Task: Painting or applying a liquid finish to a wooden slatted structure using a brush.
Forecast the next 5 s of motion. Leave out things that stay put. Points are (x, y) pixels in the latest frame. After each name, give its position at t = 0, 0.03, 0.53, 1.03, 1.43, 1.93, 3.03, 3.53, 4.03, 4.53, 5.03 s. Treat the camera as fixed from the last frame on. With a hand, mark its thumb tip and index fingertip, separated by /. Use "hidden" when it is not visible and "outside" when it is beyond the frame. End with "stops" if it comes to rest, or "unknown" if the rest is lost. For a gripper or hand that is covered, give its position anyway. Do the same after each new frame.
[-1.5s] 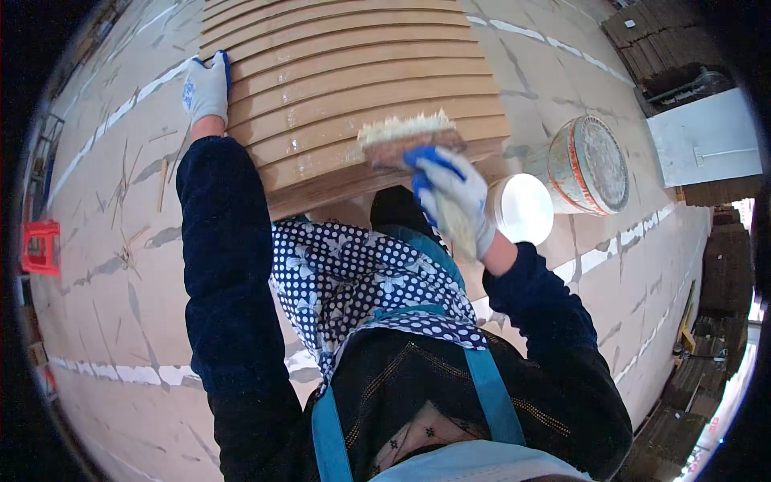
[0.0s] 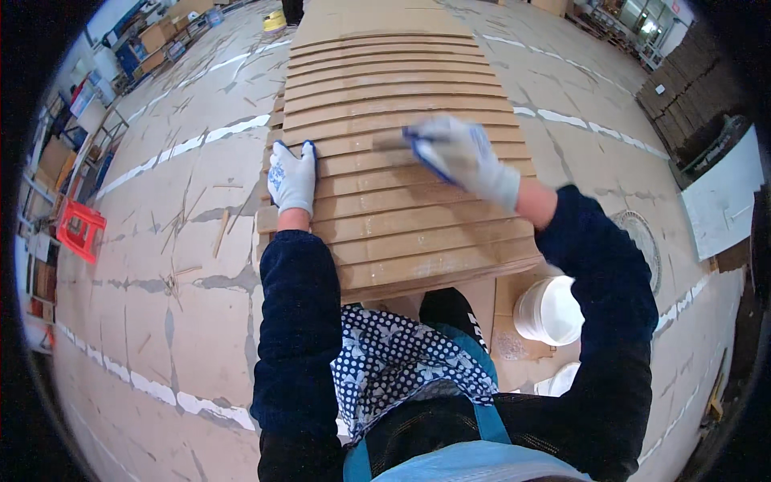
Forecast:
wide wooden-handled brush: (404, 141) (394, 119) (374, 177) (432, 99) (496, 311) (450, 314) (528, 345) (518, 348) stops
right hand: (421, 150)/(415, 132) (413, 128)/(409, 112) (391, 158)/(387, 149) (426, 99)/(429, 90) (495, 314)/(496, 295) (419, 340)/(422, 319) (522, 332)/(522, 333) (548, 243)/(558, 228) (527, 183)/(527, 189) stops

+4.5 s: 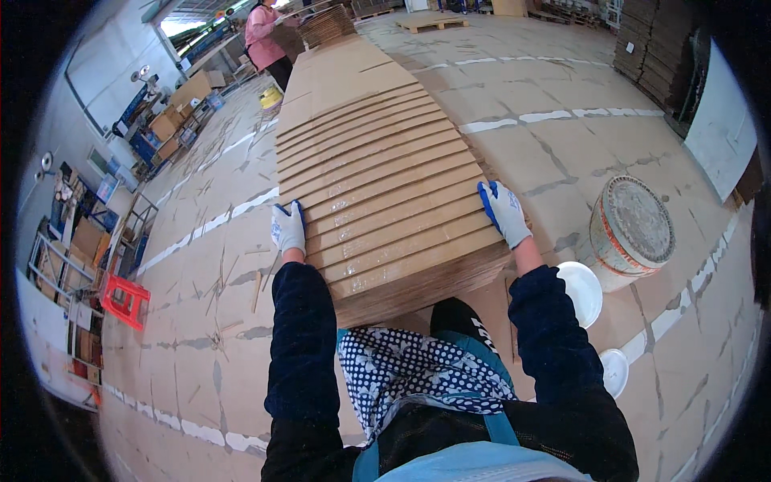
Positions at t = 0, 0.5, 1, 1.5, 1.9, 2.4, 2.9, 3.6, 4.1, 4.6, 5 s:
fanned bunch of cardboard sheets: (371, 169) (371, 169) (371, 169) (371, 169) (374, 193) (389, 210) (386, 208) (389, 196) (388, 211) (388, 205) (388, 204)
left hand: (295, 202)/(285, 211) (294, 202)/(282, 209) (292, 203)/(281, 211) (287, 280)/(293, 288) (302, 310)/(294, 291) (288, 306)/(280, 291) (297, 285)/(297, 291) (279, 283)/(288, 295) (294, 293)/(295, 292) (274, 265)/(274, 261) (304, 260)/(299, 266)
right hand: (482, 184)/(490, 189) (482, 185)/(488, 188) (482, 186)/(487, 190) (504, 213)/(507, 215) (495, 223)/(507, 216) (507, 204)/(506, 209) (501, 196)/(506, 205) (515, 189)/(512, 193) (502, 201)/(507, 211) (508, 188)/(508, 181) (486, 182)/(494, 192)

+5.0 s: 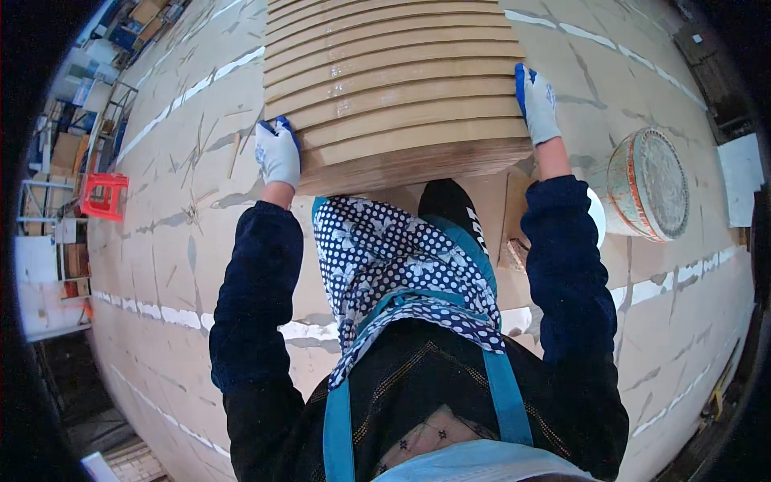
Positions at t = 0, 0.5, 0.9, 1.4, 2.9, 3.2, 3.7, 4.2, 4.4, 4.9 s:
left hand: (280, 119)/(274, 127) (262, 142)/(270, 152) (248, 156)/(255, 153) (261, 167)/(255, 158) (267, 157)/(269, 156) (265, 151)/(267, 150) (271, 116)/(274, 119) (276, 119)/(268, 130) (264, 139)/(270, 146) (251, 158)/(262, 150)
right hand: (517, 65)/(522, 80) (529, 89)/(528, 90) (544, 98)/(543, 86) (530, 94)/(533, 105) (528, 95)/(531, 110) (526, 89)/(530, 103) (502, 63)/(511, 80) (511, 68)/(513, 78) (525, 78)/(522, 87) (549, 106)/(544, 89)

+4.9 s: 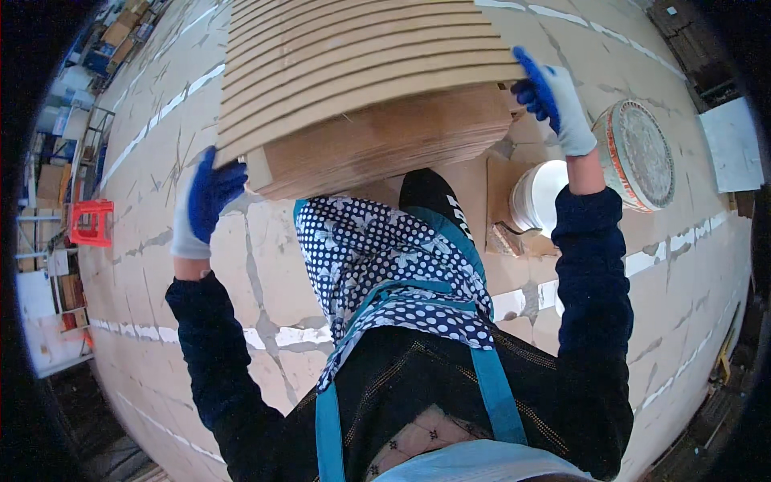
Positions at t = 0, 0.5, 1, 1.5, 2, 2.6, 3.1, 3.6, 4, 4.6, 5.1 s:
fanned bunch of cardboard sheets: (358, 48) (358, 72) (359, 63) (356, 62) (359, 73) (354, 67) (350, 65) (351, 61) (359, 50) (357, 75) (355, 65)
left hand: (224, 169)/(235, 159) (244, 178)/(242, 174) (239, 161)/(244, 172) (238, 173)/(242, 175) (246, 174)/(246, 169) (224, 150)/(224, 146) (255, 133)/(254, 150) (254, 171)/(260, 185) (235, 169)/(243, 170) (252, 167)/(251, 166) (236, 153)/(233, 161)
right hand: (520, 85)/(513, 67) (501, 81)/(504, 93) (503, 73)/(500, 85) (502, 79)/(510, 97) (502, 87)/(504, 96) (507, 61)/(508, 72) (477, 54)/(487, 66) (498, 88)/(503, 87) (513, 83)/(508, 77) (496, 78)/(499, 89) (501, 66)/(504, 79)

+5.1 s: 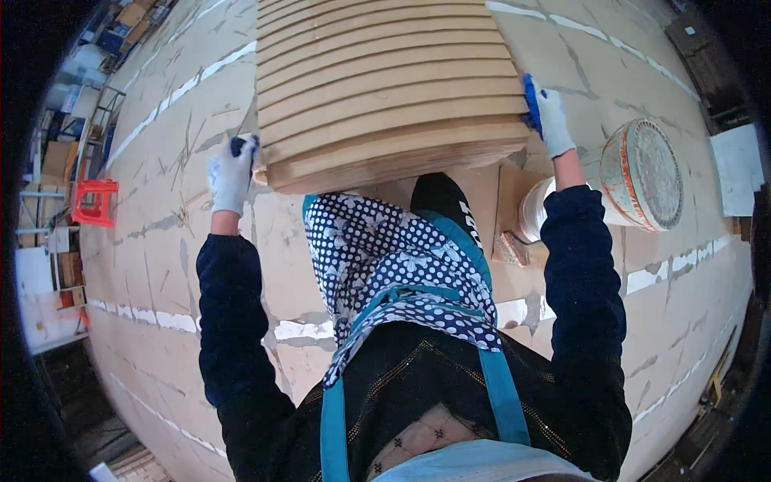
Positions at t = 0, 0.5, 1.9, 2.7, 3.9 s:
fanned bunch of cardboard sheets: (383, 60) (377, 45) (384, 38) (372, 47) (377, 61)
left hand: (255, 139)/(251, 147) (378, 111)/(385, 90) (276, 77)/(280, 87) (257, 95)/(263, 102) (265, 116)/(267, 118)
right hand: (530, 77)/(532, 90) (485, 53)/(507, 56) (486, 37)/(505, 47) (489, 32)/(500, 47) (494, 38)/(500, 54)

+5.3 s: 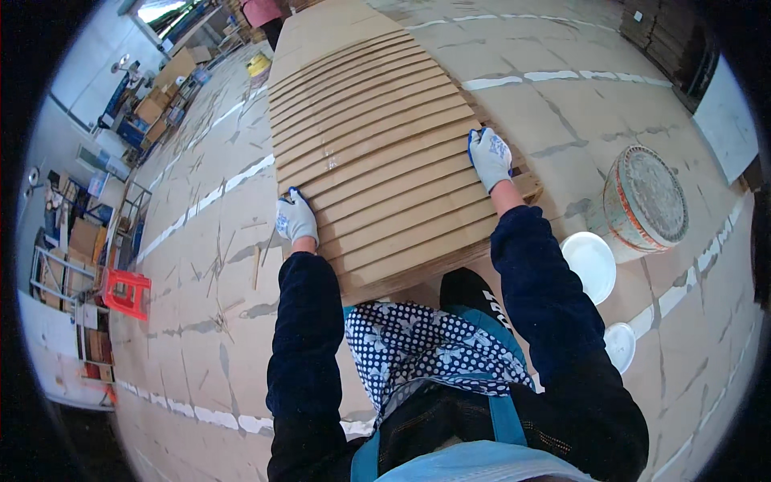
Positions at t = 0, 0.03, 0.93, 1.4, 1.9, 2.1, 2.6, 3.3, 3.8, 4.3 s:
wide wooden-handled brush: hidden hidden (541, 316) (533, 323) (590, 266) (580, 268) (586, 269) (622, 268) (605, 264) (406, 215)
fanned bunch of cardboard sheets: (367, 139) (368, 137) (397, 158) stops
left hand: (294, 188)/(291, 202) (294, 188)/(291, 202) (279, 180)/(280, 184) (286, 181)/(279, 188) (290, 183)/(284, 188) (283, 182)/(277, 188) (277, 183)/(274, 187) (288, 181)/(288, 186) (280, 191)/(280, 195) (302, 183)/(286, 174)
right hand: (473, 130)/(484, 135) (473, 129)/(484, 135) (549, 326)/(570, 320) (540, 321)/(544, 323) (595, 267)/(595, 268) (583, 268)/(586, 266) (594, 270)/(590, 271) (634, 278)/(628, 273) (590, 285)/(589, 271) (424, 215)/(415, 200)

